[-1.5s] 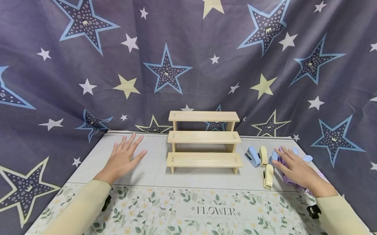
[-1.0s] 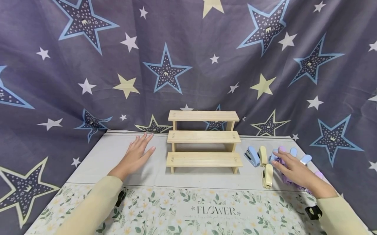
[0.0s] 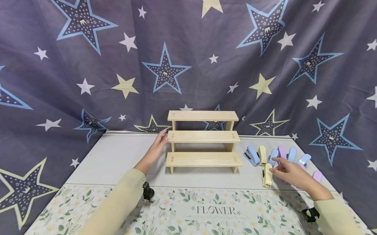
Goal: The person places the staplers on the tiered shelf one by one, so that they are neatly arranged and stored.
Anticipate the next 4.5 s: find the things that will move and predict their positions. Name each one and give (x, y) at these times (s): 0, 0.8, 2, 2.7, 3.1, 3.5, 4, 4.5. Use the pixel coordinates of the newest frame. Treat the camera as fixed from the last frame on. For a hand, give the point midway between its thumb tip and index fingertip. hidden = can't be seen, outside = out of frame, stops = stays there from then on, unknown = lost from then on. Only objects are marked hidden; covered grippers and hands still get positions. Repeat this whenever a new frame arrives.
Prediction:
pale yellow stapler: (267, 176) (268, 175) (259, 156) (226, 138) (207, 129) (195, 115) (190, 108) (188, 108)
right hand: (265, 164) (263, 173) (254, 158) (223, 141) (205, 132) (192, 119) (187, 110) (185, 110)

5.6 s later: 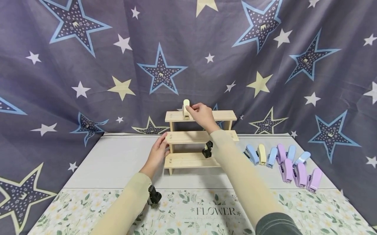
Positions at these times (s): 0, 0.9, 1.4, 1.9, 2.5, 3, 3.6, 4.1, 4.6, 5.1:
purple stapler: (287, 170) (287, 170) (287, 170) (287, 170) (287, 170) (286, 171) (285, 172) (283, 171) (282, 164) (272, 151)
right hand: (186, 108) (230, 123) (257, 136) (277, 153) (285, 164) (283, 170) (280, 175) (280, 174) (279, 166) (271, 153)

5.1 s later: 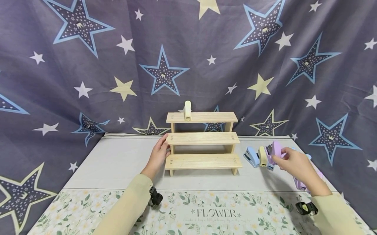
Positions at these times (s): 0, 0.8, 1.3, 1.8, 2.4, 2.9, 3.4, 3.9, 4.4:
purple stapler: (274, 152) (242, 130) (222, 119) (211, 112) (204, 109) stops
right hand: (272, 155) (240, 135) (220, 123) (208, 116) (201, 113) (200, 113) (200, 112) (200, 112) (203, 112)

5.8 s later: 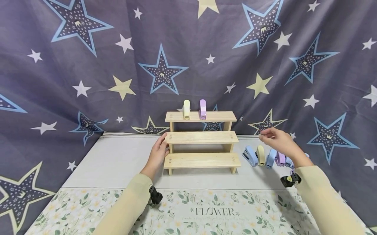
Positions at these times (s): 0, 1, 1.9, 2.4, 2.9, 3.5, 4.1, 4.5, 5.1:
purple stapler: (313, 181) (313, 181) (314, 182) (314, 180) (312, 168) (309, 155) (271, 133) (249, 122) (228, 114)
right hand: (255, 135) (305, 161) (307, 183) (310, 181) unknown

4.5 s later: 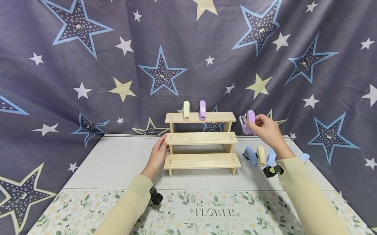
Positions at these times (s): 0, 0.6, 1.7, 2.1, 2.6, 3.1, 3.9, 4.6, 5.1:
purple stapler: (249, 122) (228, 115) (217, 110) stops
right hand: (246, 123) (224, 116) (213, 111) (213, 110) (214, 108) (220, 113) (243, 131) (247, 147) (247, 154)

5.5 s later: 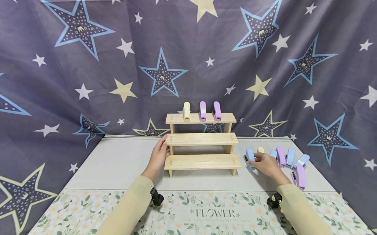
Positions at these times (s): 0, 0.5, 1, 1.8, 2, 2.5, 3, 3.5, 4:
light blue stapler: (250, 159) (250, 159) (252, 158) (252, 142) (247, 140) (226, 137) (200, 136) (182, 133) (178, 133)
right hand: (246, 158) (246, 160) (249, 158) (249, 142) (245, 140) (224, 138) (197, 137) (180, 134) (174, 133)

